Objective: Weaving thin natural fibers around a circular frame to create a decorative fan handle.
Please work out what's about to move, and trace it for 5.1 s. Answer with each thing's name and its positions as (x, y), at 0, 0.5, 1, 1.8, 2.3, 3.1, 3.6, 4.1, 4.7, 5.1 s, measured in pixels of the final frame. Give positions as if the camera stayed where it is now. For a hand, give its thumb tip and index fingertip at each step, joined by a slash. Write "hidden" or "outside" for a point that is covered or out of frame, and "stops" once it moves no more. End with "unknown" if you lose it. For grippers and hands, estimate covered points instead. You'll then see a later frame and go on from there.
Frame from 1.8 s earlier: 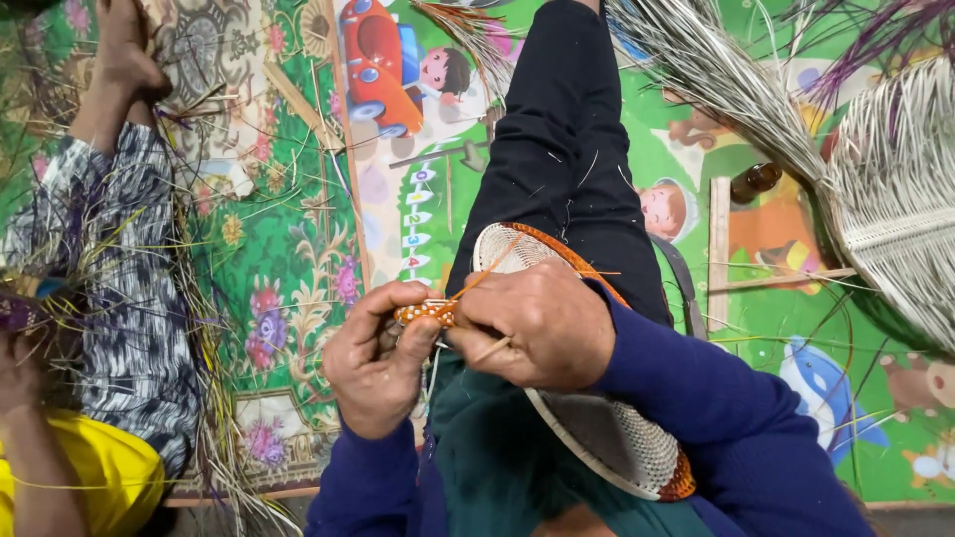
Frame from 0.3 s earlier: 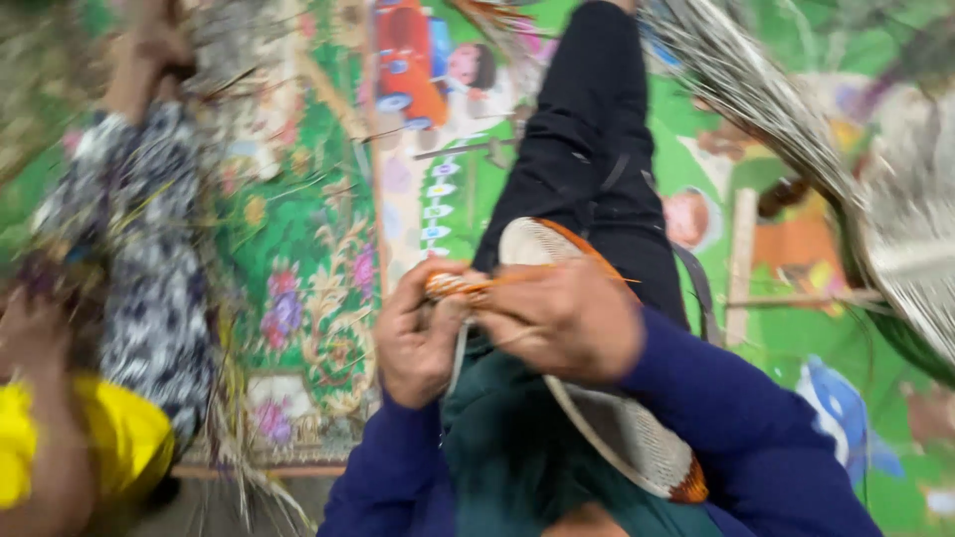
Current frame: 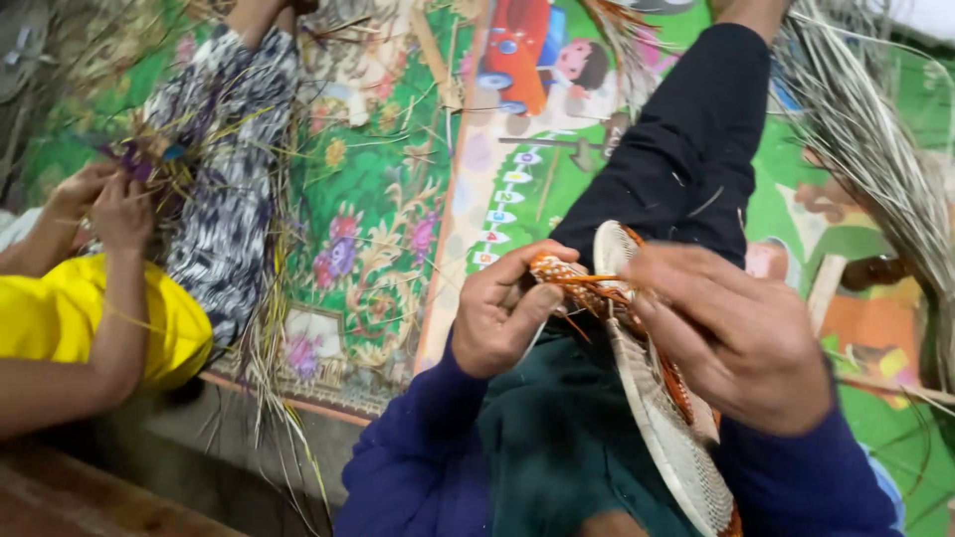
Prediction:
round woven fan with orange and white handle: (649, 380) (639, 403) (638, 361) (624, 390) (625, 387) (710, 361) (918, 235) (774, 343) (711, 364) (665, 375)
left hand: (552, 298)/(568, 254) (553, 290)/(560, 257) (537, 283)/(552, 265) (525, 296)/(521, 266) (516, 267)/(517, 261) (633, 175)/(656, 149) (660, 159)/(689, 119) (622, 181)/(655, 156) (598, 243)/(624, 221) (573, 221)/(585, 197)
right hand: (642, 308)/(636, 275) (569, 300)/(579, 306) (636, 251)/(621, 249) (573, 299)/(553, 285) (579, 296)/(552, 270) (695, 229)/(707, 189) (693, 194)/(732, 140) outside (682, 264)/(656, 238) (622, 274)/(615, 244)

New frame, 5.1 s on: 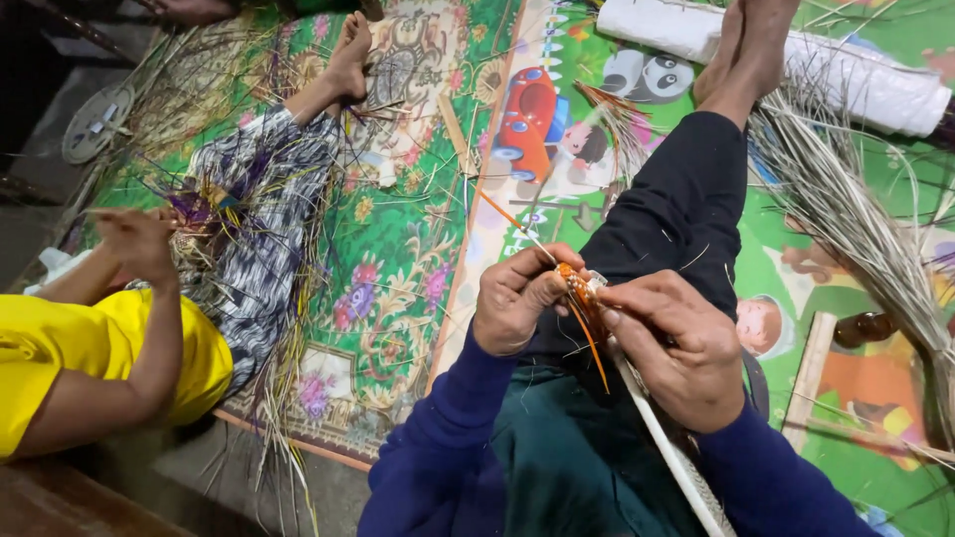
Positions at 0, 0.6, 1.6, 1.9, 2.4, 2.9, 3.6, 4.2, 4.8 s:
left hand: (564, 276)/(575, 257) (567, 281)/(578, 263) (578, 301)/(585, 269) (580, 306)/(581, 274) (578, 311)/(582, 278) (577, 310)/(583, 280) (580, 310)/(583, 277) (577, 310)/(580, 280) (571, 306)/(571, 271)
right hand: (608, 323)/(600, 295) (602, 317)/(590, 296) (610, 332)/(595, 295) (613, 331)/(598, 298) (611, 335)/(595, 302) (612, 340)/(591, 301) (598, 318)/(593, 310) (601, 328)/(596, 306) (586, 310)/(578, 301)

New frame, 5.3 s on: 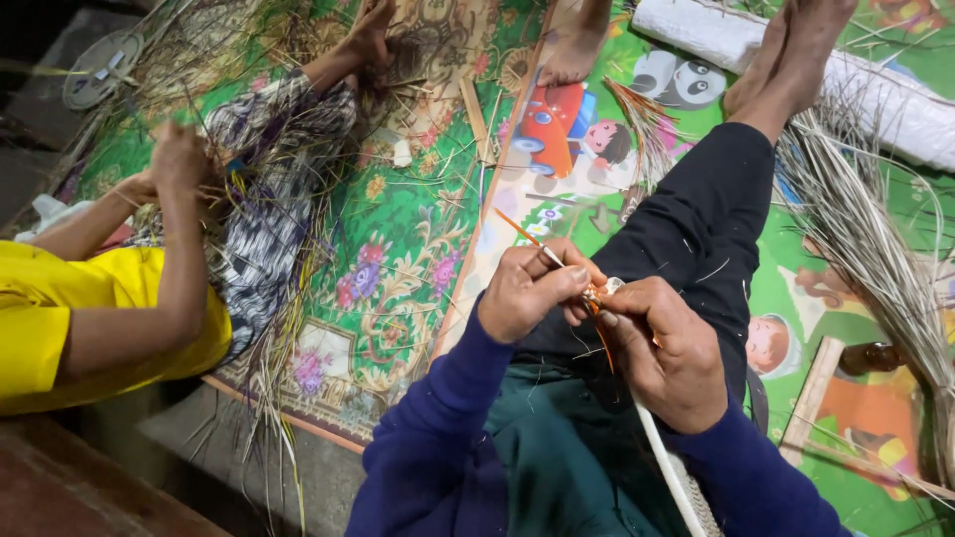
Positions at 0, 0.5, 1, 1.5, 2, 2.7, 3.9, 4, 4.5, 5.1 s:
round woven fan with orange and white handle: (649, 424) (650, 416) (634, 405) (633, 410) (632, 414) (630, 410) (623, 419) stops
left hand: (585, 274)/(595, 277) (586, 265)/(602, 269) (556, 260)/(553, 243) (556, 261)/(533, 253) (567, 286)/(562, 275) (534, 284)/(528, 264) (535, 273)/(531, 273) (532, 272)/(529, 270) (533, 277)/(529, 277) (533, 281)/(528, 283)
right hand: (607, 314)/(601, 304) (607, 309)/(600, 298) (604, 316)/(598, 305) (604, 318)/(595, 305) (584, 336)/(573, 321) (571, 317)/(570, 312) (560, 312)/(568, 305) (562, 311)/(569, 307) (562, 309)/(573, 306) (566, 312)/(581, 306)

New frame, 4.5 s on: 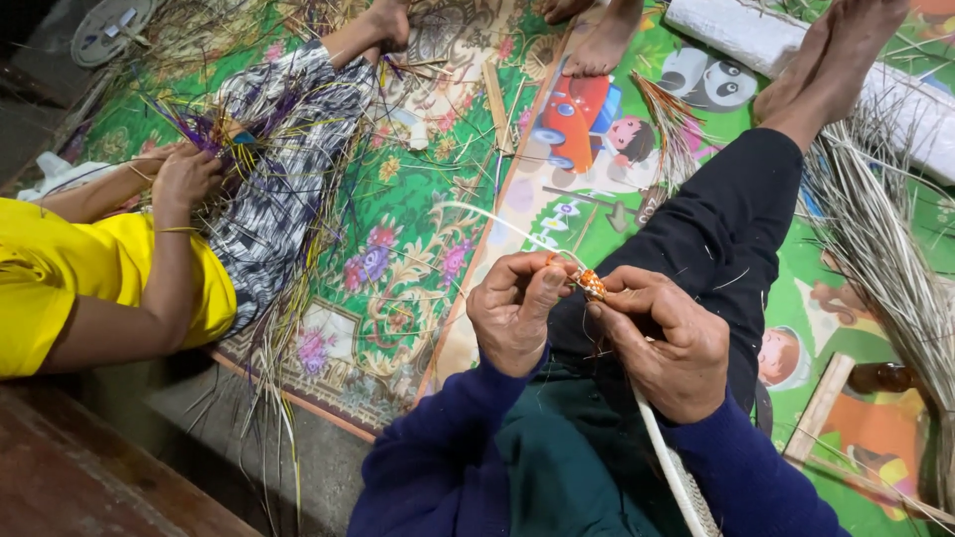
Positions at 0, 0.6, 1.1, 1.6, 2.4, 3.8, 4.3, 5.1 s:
round woven fan with orange and white handle: (651, 422) (652, 424) (659, 430) (775, 445) (868, 486) (829, 470) stops
left hand: (562, 269)/(557, 268) (564, 273)/(558, 275) (575, 276)/(567, 282) (759, 264)/(742, 266) (883, 301)/(867, 292) (815, 313)/(809, 268) (823, 311)/(842, 281) (822, 314)/(834, 284)
right hand: (591, 304)/(603, 301) (595, 307)/(610, 302) (607, 310)/(620, 311) (742, 316)/(770, 318) (830, 334)/(867, 321) (824, 338)/(818, 361) (815, 342)/(813, 356) (810, 335)/(802, 358)

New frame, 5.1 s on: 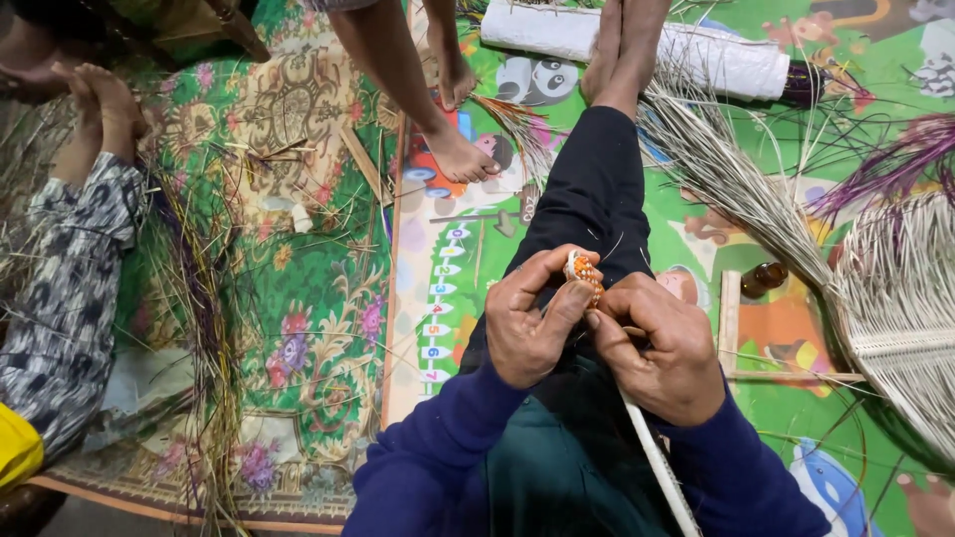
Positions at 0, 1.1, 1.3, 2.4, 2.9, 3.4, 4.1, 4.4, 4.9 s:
round woven fan with orange and white handle: (637, 419) (628, 417) (628, 415) (620, 399) (621, 397) (620, 388) (621, 401) stops
left hand: (592, 286)/(595, 257) (479, 297)/(504, 311) (513, 282)/(515, 294) (550, 267)/(541, 273) (546, 259)/(557, 229) (542, 272)/(549, 255) (544, 264)/(555, 254) (543, 268)/(554, 253) (546, 273)/(551, 259)
right hand: (594, 305)/(597, 327) (585, 306)/(591, 330) (585, 302)/(592, 330) (579, 313)/(584, 307) (592, 244)/(590, 237) (709, 257)/(707, 264) (592, 305)/(580, 282) (591, 306)/(577, 286) (591, 311)/(574, 287)

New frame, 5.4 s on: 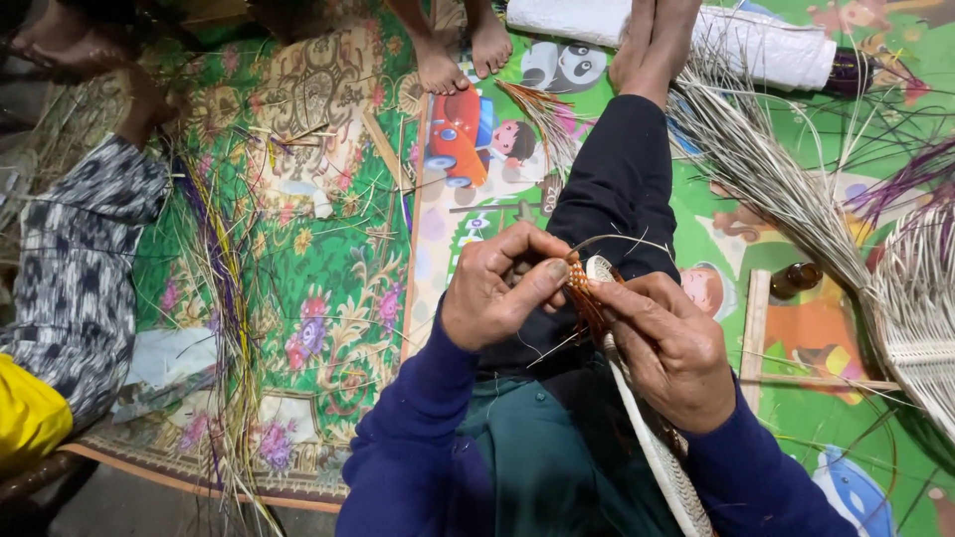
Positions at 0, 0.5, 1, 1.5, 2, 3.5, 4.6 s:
round woven fan with orange and white handle: (636, 406) (634, 410) (626, 410) (628, 412) (632, 414) (625, 396) (594, 415)
left hand: (559, 265)/(568, 254) (560, 278)/(567, 263) (555, 276)/(564, 260) (553, 273)/(565, 260) (557, 271)/(569, 258) (556, 265)/(565, 241) (536, 315)/(530, 298)
right hand: (612, 312)/(591, 285) (612, 329)/(593, 288) (591, 299)/(583, 287) (587, 296)/(581, 287) (594, 303)/(585, 301) (586, 283)/(580, 278) (547, 315)/(535, 302)

